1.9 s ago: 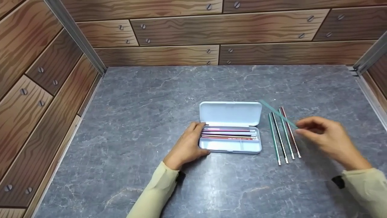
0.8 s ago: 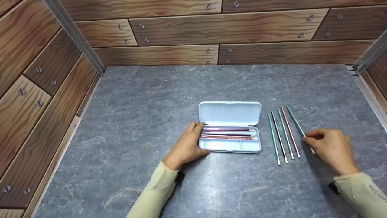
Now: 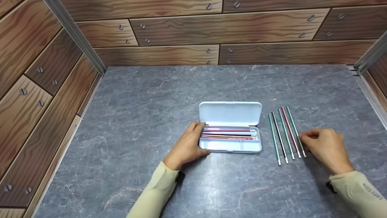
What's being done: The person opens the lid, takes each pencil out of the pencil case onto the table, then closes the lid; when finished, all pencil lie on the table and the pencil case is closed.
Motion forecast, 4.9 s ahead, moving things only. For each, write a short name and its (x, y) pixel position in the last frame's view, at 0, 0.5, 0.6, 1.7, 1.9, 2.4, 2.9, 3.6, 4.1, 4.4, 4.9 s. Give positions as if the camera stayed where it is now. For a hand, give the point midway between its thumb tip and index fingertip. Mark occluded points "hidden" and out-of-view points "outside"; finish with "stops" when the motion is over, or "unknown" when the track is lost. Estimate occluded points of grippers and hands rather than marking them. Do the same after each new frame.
black striped pencil: (228, 133) (228, 133) (228, 133) (227, 135) (228, 135) (231, 131) (249, 126) (297, 120) (305, 126) (302, 128) (301, 129)
right hand: (302, 137) (266, 124) (257, 127) (243, 139) (243, 139) (247, 138) (265, 137) (304, 131) (309, 136) (308, 139) (307, 141)

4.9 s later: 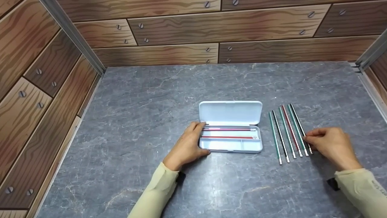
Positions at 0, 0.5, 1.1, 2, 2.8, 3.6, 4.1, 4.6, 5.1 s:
red striped pencil: (229, 137) (229, 137) (229, 137) (228, 137) (232, 135) (277, 122) (305, 120) (313, 125) (307, 127)
right hand: (308, 139) (304, 131) (260, 128) (244, 140) (249, 141) (292, 133) (315, 132) (320, 134) (313, 137)

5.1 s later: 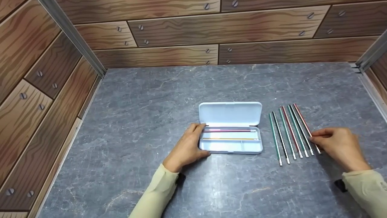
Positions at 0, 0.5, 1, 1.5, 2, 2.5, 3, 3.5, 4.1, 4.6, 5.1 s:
red striped pencil: (229, 131) (229, 131) (229, 131) (229, 131) (228, 134) (227, 136) (228, 137) (228, 138) (229, 132) (266, 119) (311, 119)
right hand: (313, 138) (313, 138) (288, 121) (247, 130) (243, 136) (244, 138) (244, 137) (244, 140) (247, 139) (281, 131) (318, 129)

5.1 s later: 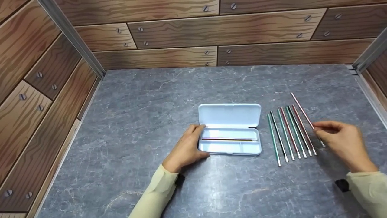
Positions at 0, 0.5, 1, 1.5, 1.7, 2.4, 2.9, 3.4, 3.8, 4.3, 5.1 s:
red striped pencil: (308, 119) (310, 126) (308, 128) (299, 121) stops
black striped pencil: (227, 139) (227, 139) (227, 139) (227, 139) (227, 139) (228, 139) (227, 137) (228, 133) (233, 131) (265, 113) (314, 121)
right hand: (316, 130) (317, 135) (316, 138) (305, 130) (284, 128) (246, 139) (245, 140) (246, 138) (252, 138) (281, 127) (322, 133)

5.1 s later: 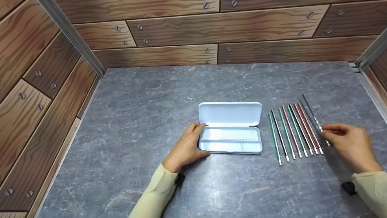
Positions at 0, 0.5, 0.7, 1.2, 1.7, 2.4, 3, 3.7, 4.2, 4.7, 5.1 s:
yellow pencil: (229, 140) (229, 140) (229, 140) (229, 140) (229, 140) (228, 139) (229, 138) (228, 134) (246, 124) (292, 117) (321, 118)
right hand: (324, 131) (323, 137) (323, 138) (317, 129) (261, 135) (245, 141) (245, 143) (244, 140) (261, 137) (300, 130) (324, 130)

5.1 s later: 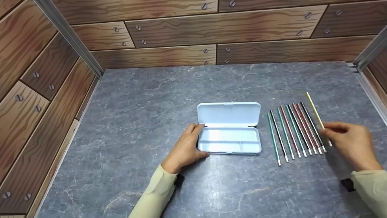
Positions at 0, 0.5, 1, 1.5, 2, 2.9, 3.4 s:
light blue pencil case: (229, 128) (229, 128) (229, 128) (229, 128) (230, 129) (231, 139) (231, 140)
right hand: (323, 130) (325, 135) (323, 134) (306, 118) (261, 99) (256, 131) (255, 136)

